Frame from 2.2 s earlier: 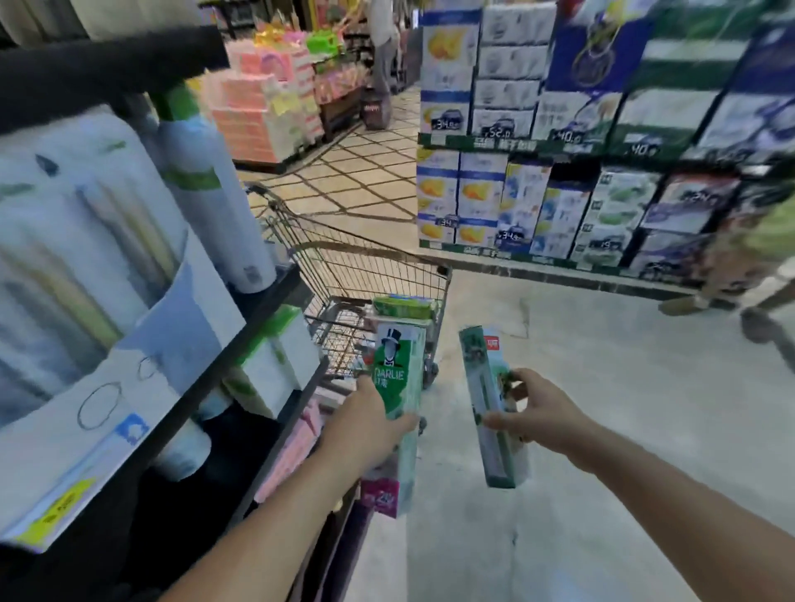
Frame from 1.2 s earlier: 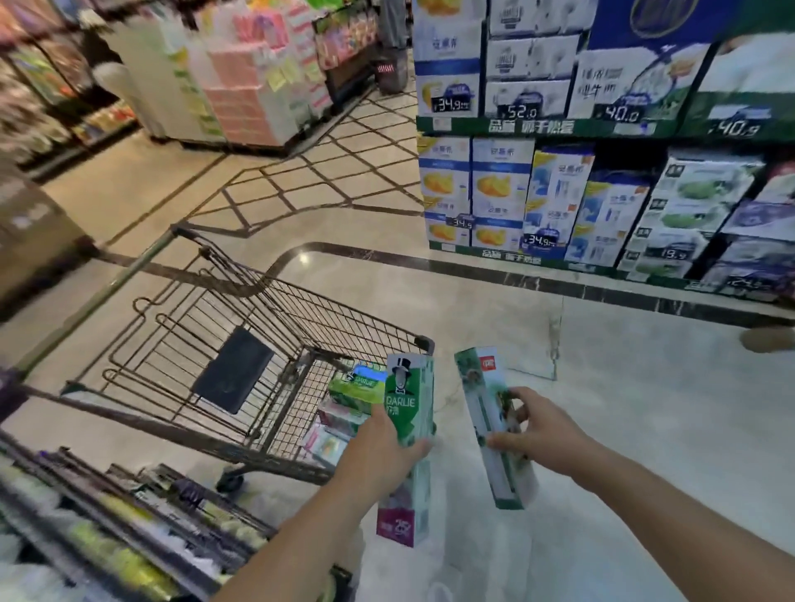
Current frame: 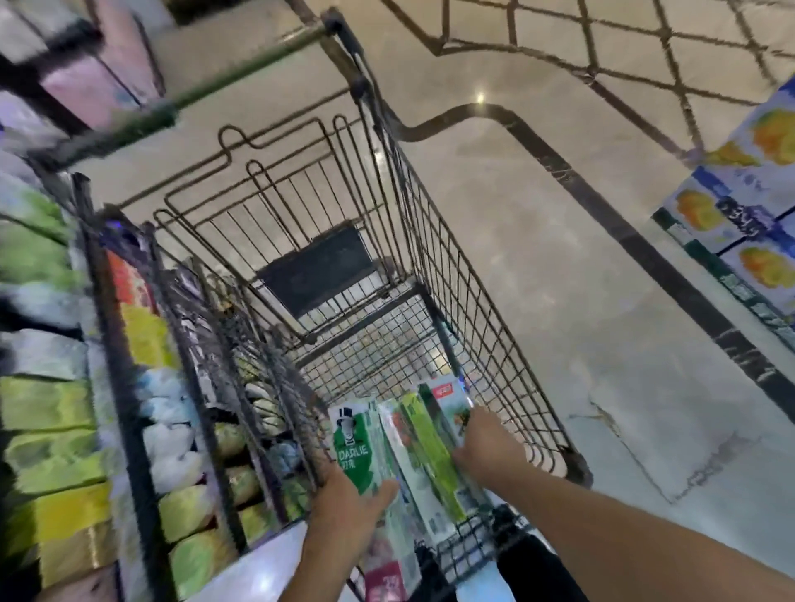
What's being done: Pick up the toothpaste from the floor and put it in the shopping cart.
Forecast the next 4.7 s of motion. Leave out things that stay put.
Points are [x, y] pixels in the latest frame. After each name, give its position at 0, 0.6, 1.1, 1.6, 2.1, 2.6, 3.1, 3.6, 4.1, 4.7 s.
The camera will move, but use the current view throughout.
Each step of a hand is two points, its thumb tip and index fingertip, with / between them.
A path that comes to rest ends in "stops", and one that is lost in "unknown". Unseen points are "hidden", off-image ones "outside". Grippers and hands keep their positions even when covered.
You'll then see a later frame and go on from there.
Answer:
green and pink Darlie toothpaste box: [370, 499] [385, 485] [387, 485] [391, 484] [391, 484] hidden hidden hidden hidden hidden
green and white toothpaste box with red logo: [455, 428] [477, 435] [476, 437] [480, 525] hidden hidden hidden hidden hidden hidden
left hand: [389, 464]/[318, 454] [400, 475]/[362, 477] [392, 491]/[364, 490] outside unknown
right hand: [454, 459]/[466, 434] [469, 444]/[479, 424] [464, 460]/[488, 432] [394, 508]/[415, 451] unknown

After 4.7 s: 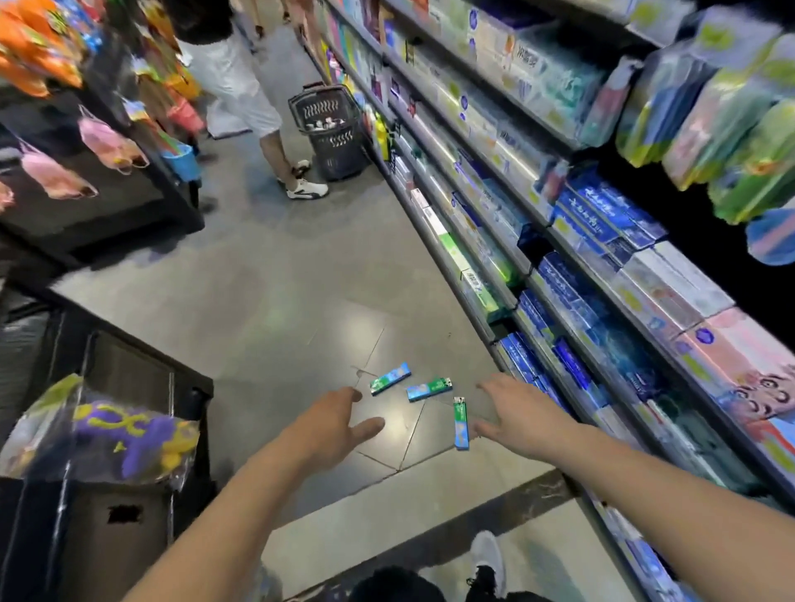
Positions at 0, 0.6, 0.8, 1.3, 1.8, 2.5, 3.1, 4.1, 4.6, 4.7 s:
green and blue Darlie toothpaste box: [430, 390] [430, 390] [430, 390] [430, 390] [429, 388] [416, 350] [405, 257] outside hidden hidden
green and blue Darlie toothpaste box: [461, 423] [461, 423] [461, 423] [461, 423] [464, 411] [469, 380] [477, 303] hidden hidden hidden
left hand: [378, 421]/[357, 396] [391, 341]/[386, 326] [404, 360]/[400, 347] [419, 387]/[418, 377] [434, 398]/[431, 380] [425, 353]/[414, 341] [419, 264]/[404, 243] outside unknown
right hand: [470, 422]/[478, 384] [451, 358]/[457, 343] [450, 380]/[457, 368] [447, 420]/[463, 411] [454, 409]/[469, 405] [458, 382]/[476, 375] [458, 303]/[492, 296] unknown

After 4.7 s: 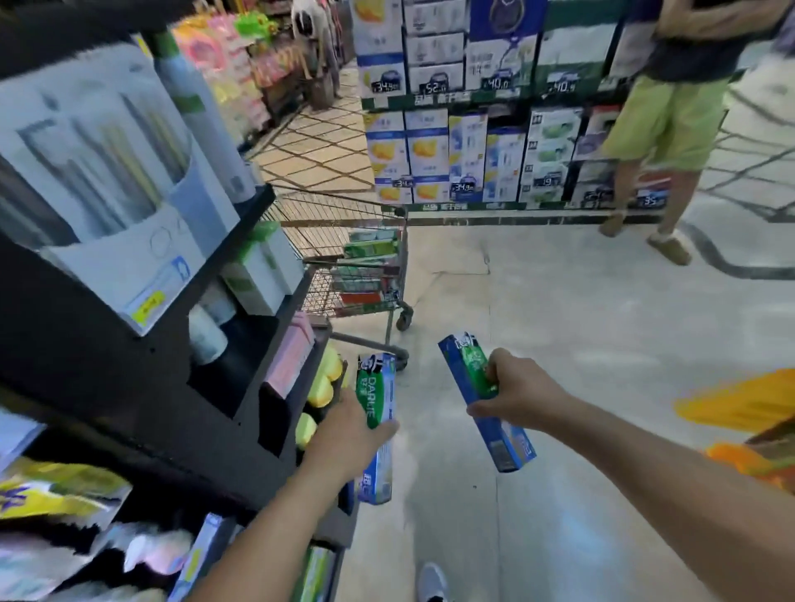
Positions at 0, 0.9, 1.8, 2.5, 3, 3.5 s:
green and blue Darlie toothpaste box: [375, 427] [417, 221] [344, 197] [361, 227] [359, 240] [356, 231]
green and blue Darlie toothpaste box: [487, 402] [490, 205] [383, 198] [367, 229] [365, 216] [371, 213]
left hand: [397, 418]/[362, 408] [428, 226]/[401, 227] [353, 201]/[335, 210] [363, 226]/[348, 249] [362, 241]/[343, 260] [359, 230]/[350, 247]
right hand: [467, 409]/[493, 380] [477, 212]/[492, 200] [384, 204]/[382, 196] [367, 237]/[365, 232] [371, 215]/[371, 214] [360, 218]/[358, 218]

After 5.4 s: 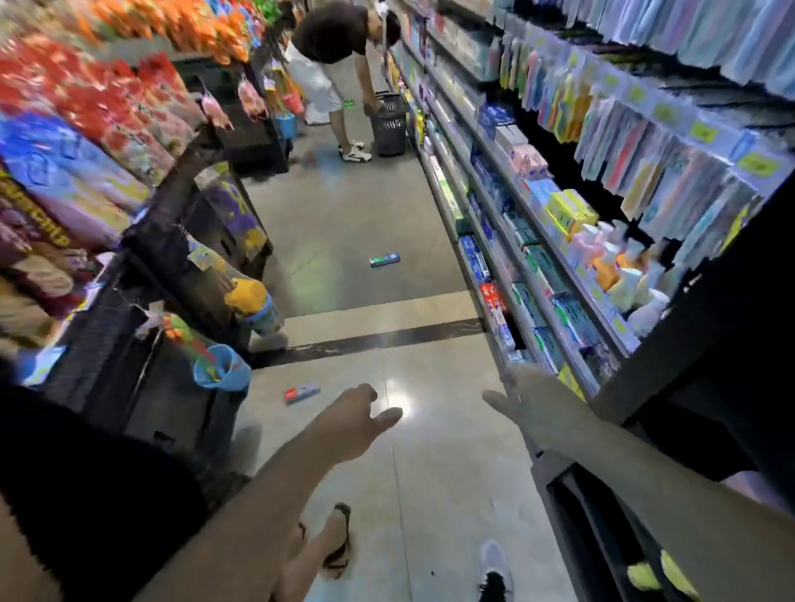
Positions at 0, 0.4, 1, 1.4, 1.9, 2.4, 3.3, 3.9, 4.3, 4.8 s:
green and blue Darlie toothpaste box: [385, 261] [385, 261] [385, 261] [385, 261] [385, 261] [385, 261] [382, 261] [372, 223] [358, 155] [367, 117]
left hand: [398, 407]/[374, 395] [337, 337]/[315, 338] [291, 251]/[278, 258] [315, 204]/[304, 212] [324, 172]/[315, 181] [330, 201]/[324, 206] [339, 259]/[335, 263] [342, 226]/[338, 231] [324, 153]/[321, 158] [325, 121]/[323, 126]

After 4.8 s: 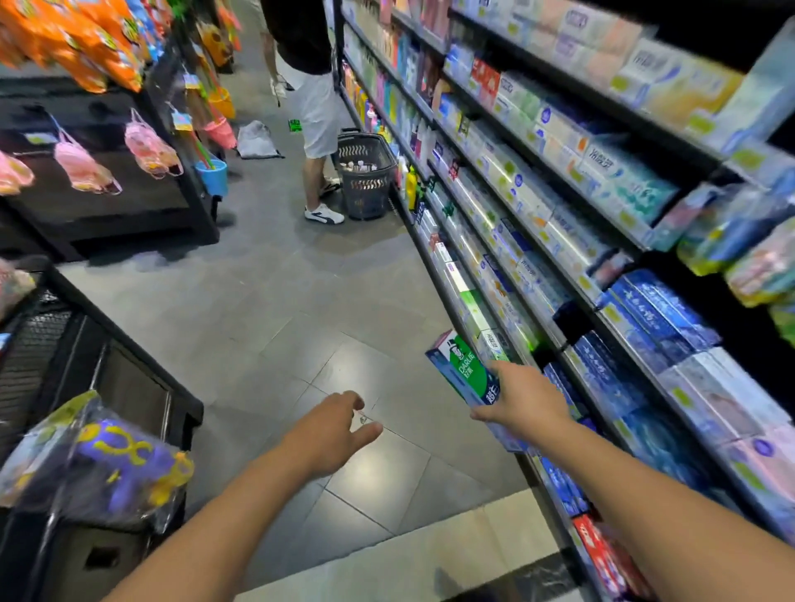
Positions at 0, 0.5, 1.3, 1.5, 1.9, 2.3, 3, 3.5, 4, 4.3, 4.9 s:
green and blue Darlie toothpaste box: [479, 390] [577, 551] outside outside outside outside outside outside hidden hidden hidden
left hand: [380, 424]/[362, 405] outside/[404, 590] outside outside outside outside outside outside unknown
right hand: [465, 412]/[481, 379] [568, 592]/[589, 552] outside outside outside outside outside outside unknown

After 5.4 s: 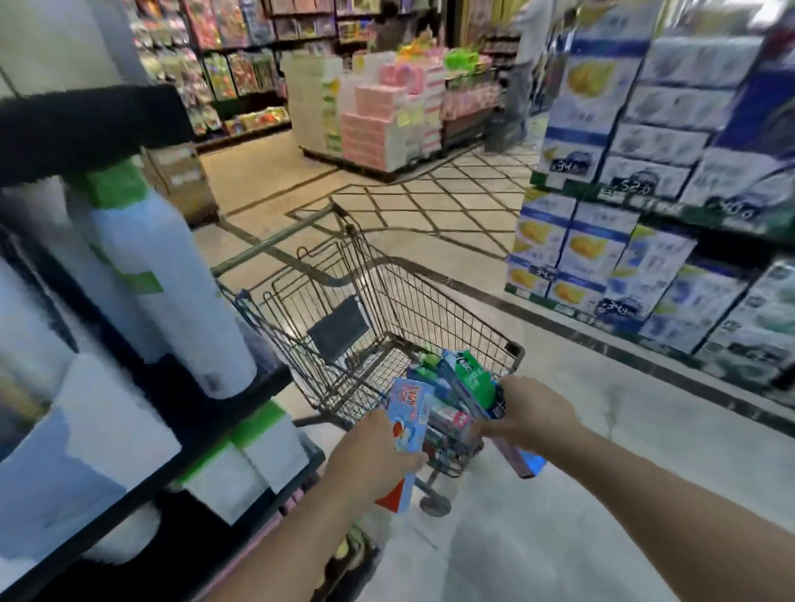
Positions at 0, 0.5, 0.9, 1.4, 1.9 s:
green and blue Darlie toothpaste box: [492, 412] [488, 348] [485, 329] [476, 359] [466, 361]
small light blue and red toothpaste box: [402, 444] [410, 338] [438, 286] [433, 316] [430, 332]
left hand: [428, 451]/[389, 434] [430, 379]/[405, 371] [443, 345]/[419, 343] [450, 370]/[428, 378] [444, 374]/[422, 406]
right hand: [468, 427]/[500, 407] [471, 360]/[496, 348] [480, 335]/[489, 326] [481, 367]/[483, 361] [462, 369]/[472, 366]

